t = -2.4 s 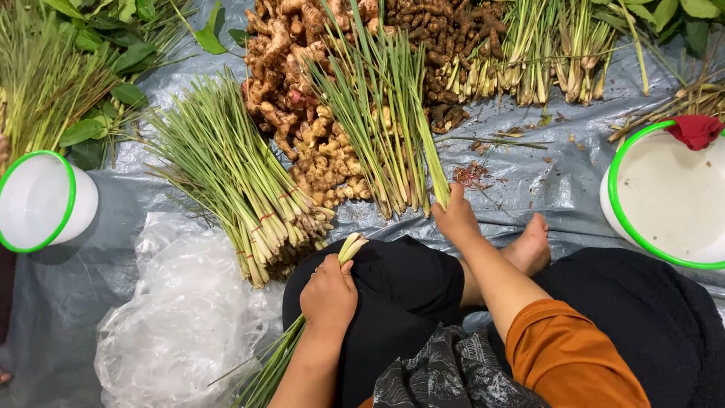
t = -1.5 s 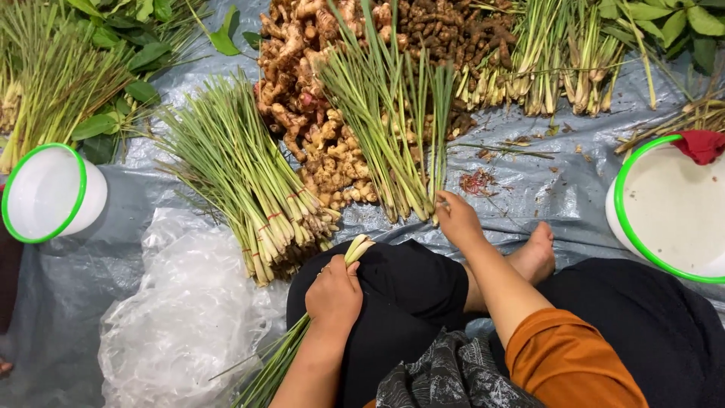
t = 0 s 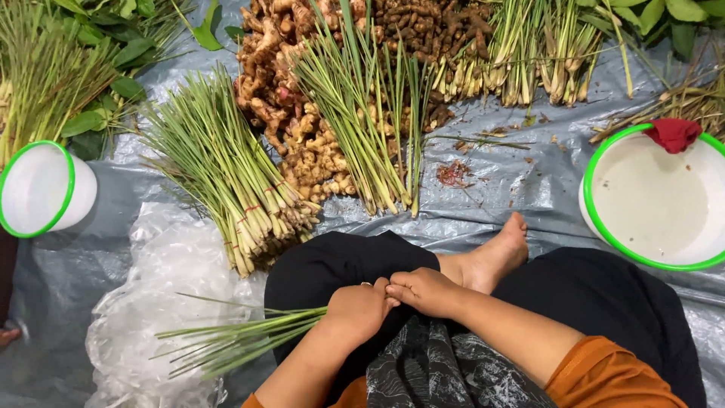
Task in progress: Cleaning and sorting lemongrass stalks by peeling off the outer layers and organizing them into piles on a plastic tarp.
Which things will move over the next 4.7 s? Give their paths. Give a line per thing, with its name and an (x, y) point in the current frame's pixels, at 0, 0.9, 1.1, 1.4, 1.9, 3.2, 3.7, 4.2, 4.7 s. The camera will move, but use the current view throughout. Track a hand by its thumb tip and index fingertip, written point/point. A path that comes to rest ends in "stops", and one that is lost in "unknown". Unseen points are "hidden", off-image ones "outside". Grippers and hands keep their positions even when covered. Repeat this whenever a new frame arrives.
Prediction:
bunch of lemongrass stalks: (297, 321) (325, 360) (326, 355) (328, 350) (266, 300) (293, 270) stops
thick pale lemongrass stalk: hidden (365, 139) (374, 132) (378, 134) (376, 127) (392, 133) stops
left hand: (392, 300)/(378, 293) (338, 359)/(339, 355) (339, 355)/(339, 352) (341, 350)/(338, 351) (352, 253)/(338, 255) (356, 211)/(353, 218) stops
right hand: (392, 290)/(400, 298) (398, 202)/(401, 190) (412, 190)/(413, 178) (416, 185)/(418, 169) (413, 201)/(417, 193) (389, 204)/(398, 191) (420, 184)/(424, 183) (413, 193)/(421, 190) (410, 191)/(417, 187)

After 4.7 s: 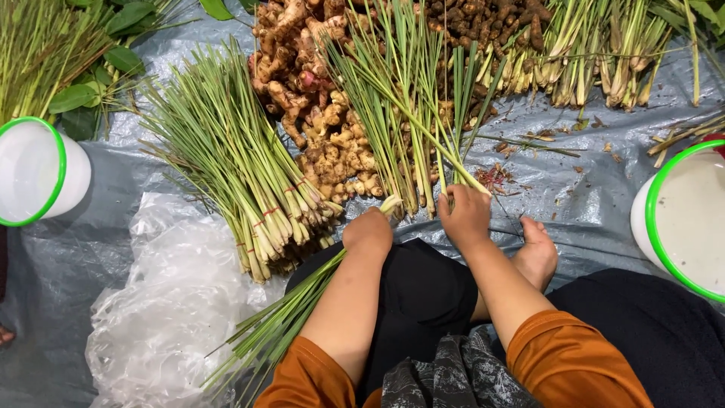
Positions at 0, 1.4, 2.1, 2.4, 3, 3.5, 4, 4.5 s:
bunch of lemongrass stalks: (312, 283) (310, 281) (420, 323) (433, 341) (382, 365) (383, 369) (374, 370) (363, 346)
left hand: (383, 218)/(374, 222) (381, 218)/(372, 213) (571, 335)/(526, 265) (569, 328)/(527, 292) (506, 325)/(477, 301) (503, 337)/(474, 315) (496, 333)/(466, 314) (476, 307)/(450, 295)
right hand: (438, 196)/(447, 192) (462, 180)/(460, 178) (570, 296)/(567, 282) (667, 291)/(695, 264) (518, 293)/(484, 263) (514, 300)/(510, 299) (503, 309)/(496, 309) (485, 270)/(492, 287)

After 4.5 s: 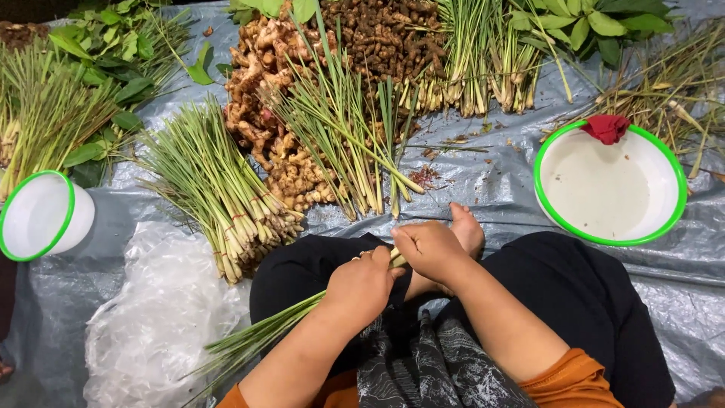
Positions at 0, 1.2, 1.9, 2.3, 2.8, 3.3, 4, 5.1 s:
bunch of lemongrass stalks: (304, 308) (260, 330) (257, 330) (259, 331) (264, 327) (330, 295) (365, 296) (298, 307)
thin red rubber band: hidden hidden hidden hidden (437, 171) (442, 215) hidden hidden
left hand: (398, 272)/(379, 266) (316, 300)/(300, 297) (312, 294)/(299, 290) (312, 293)/(298, 290) (311, 289)/(295, 291) (375, 265)/(375, 259) (406, 266)/(406, 252) (390, 286)/(373, 270)
right hand: (397, 236)/(408, 253) (423, 185)/(418, 178) (436, 184)/(435, 179) (433, 188)/(438, 182) (440, 173)/(439, 164) (441, 224)/(435, 199) (424, 259)/(417, 258) (410, 289)/(403, 234)

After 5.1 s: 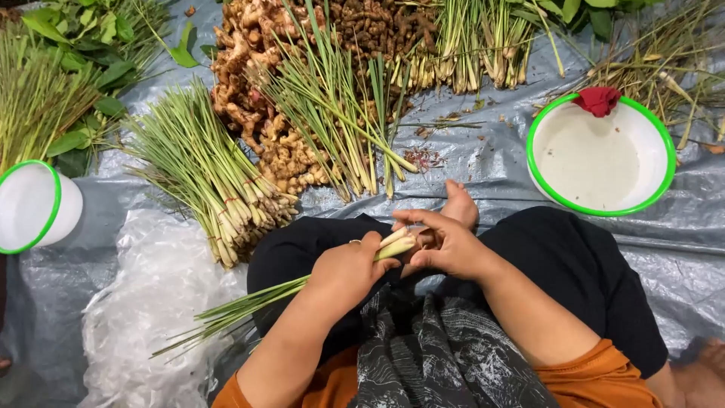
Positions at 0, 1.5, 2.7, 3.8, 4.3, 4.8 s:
bunch of lemongrass stalks: (297, 286) (337, 262) (293, 241) (310, 234) (282, 241) (268, 195)
thin red rubber band: hidden (394, 244) hidden (405, 234) hidden hidden
left hand: (390, 262)/(372, 248) (359, 193)/(377, 209) (424, 256)/(390, 227) (385, 196)/(369, 189) (387, 226)/(371, 221) (369, 212)/(363, 211)
right hand: (410, 265)/(401, 210) (443, 292)/(433, 300) (444, 288)/(433, 167) (478, 249)/(460, 261) (444, 239)/(414, 179) (399, 258)/(388, 211)

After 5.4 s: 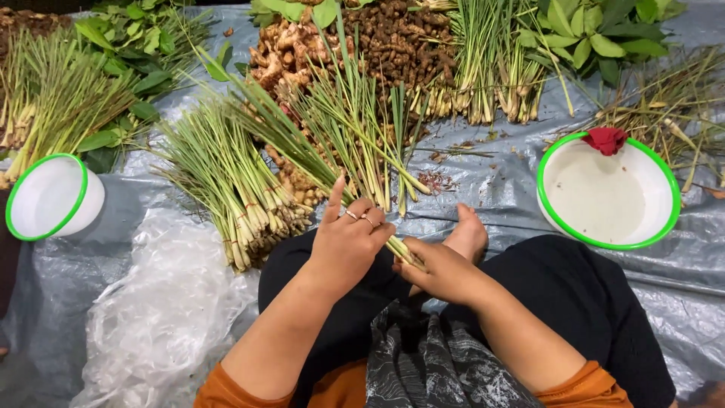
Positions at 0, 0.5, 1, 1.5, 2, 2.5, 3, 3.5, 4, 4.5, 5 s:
bunch of lemongrass stalks: (312, 168) (324, 156) (344, 169) (344, 182) (318, 193) (181, 168) (205, 189) hidden hidden hidden hidden
small bunch of lemongrass stalks: hidden hidden hidden hidden hidden hidden hidden (319, 159) (325, 167) (322, 159) (275, 126)
left hand: (394, 210)/(378, 219) (385, 212)/(377, 216) (382, 227)/(390, 225) (374, 227)/(380, 225) (349, 235)/(358, 242) (229, 218)/(208, 207) (262, 219)/(227, 205) (338, 190)/(339, 194) (359, 209)/(347, 220) (352, 200)/(348, 174) (332, 164)/(335, 154)
right hand: (395, 271)/(402, 262) (394, 271)/(387, 265) (387, 264)/(398, 279) (383, 255)/(382, 267) (363, 269)/(362, 276) (360, 295)/(356, 278) (366, 290)/(364, 284) (365, 287)/(363, 274) (364, 275)/(363, 264) (365, 275)/(365, 265) (397, 223)/(396, 217)

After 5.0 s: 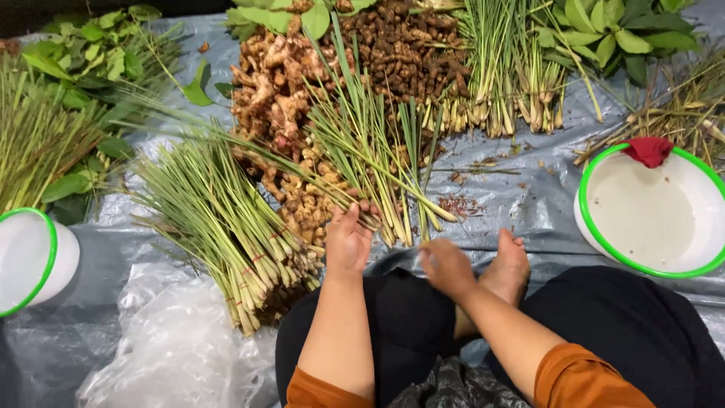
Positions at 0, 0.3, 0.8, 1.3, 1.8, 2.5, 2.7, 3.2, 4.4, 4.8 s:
thick pale lemongrass stalk: (391, 178) (391, 178) (378, 168) (393, 112) (327, 146) (308, 142) (313, 144) (321, 142) hidden hidden
small bunch of lemongrass stalks: (283, 164) (315, 150) (318, 157) (344, 158) (336, 159) (321, 158) (324, 159) (331, 156) (344, 150) (311, 162)
leafy lemongrass stalk: hidden hidden hidden hidden (411, 173) (411, 180) (412, 178) (419, 172) (377, 146) (403, 128)
left hand: (352, 203)/(354, 191) (349, 190)/(360, 177) (341, 191)/(361, 185) (373, 197)/(394, 190) (378, 196)/(383, 207) (346, 193)/(361, 207) (349, 192)/(363, 207) (352, 189)/(365, 208) (384, 194)/(396, 190) (348, 188)/(361, 193)
right hand: (423, 258)/(421, 251) (451, 218)/(452, 209) (427, 223)/(418, 225) (397, 237)/(413, 218) (389, 243)/(397, 228) (440, 239)/(443, 227) (442, 237)/(448, 228) (420, 241)/(426, 224) (414, 231)/(413, 227) (441, 210)/(437, 206)

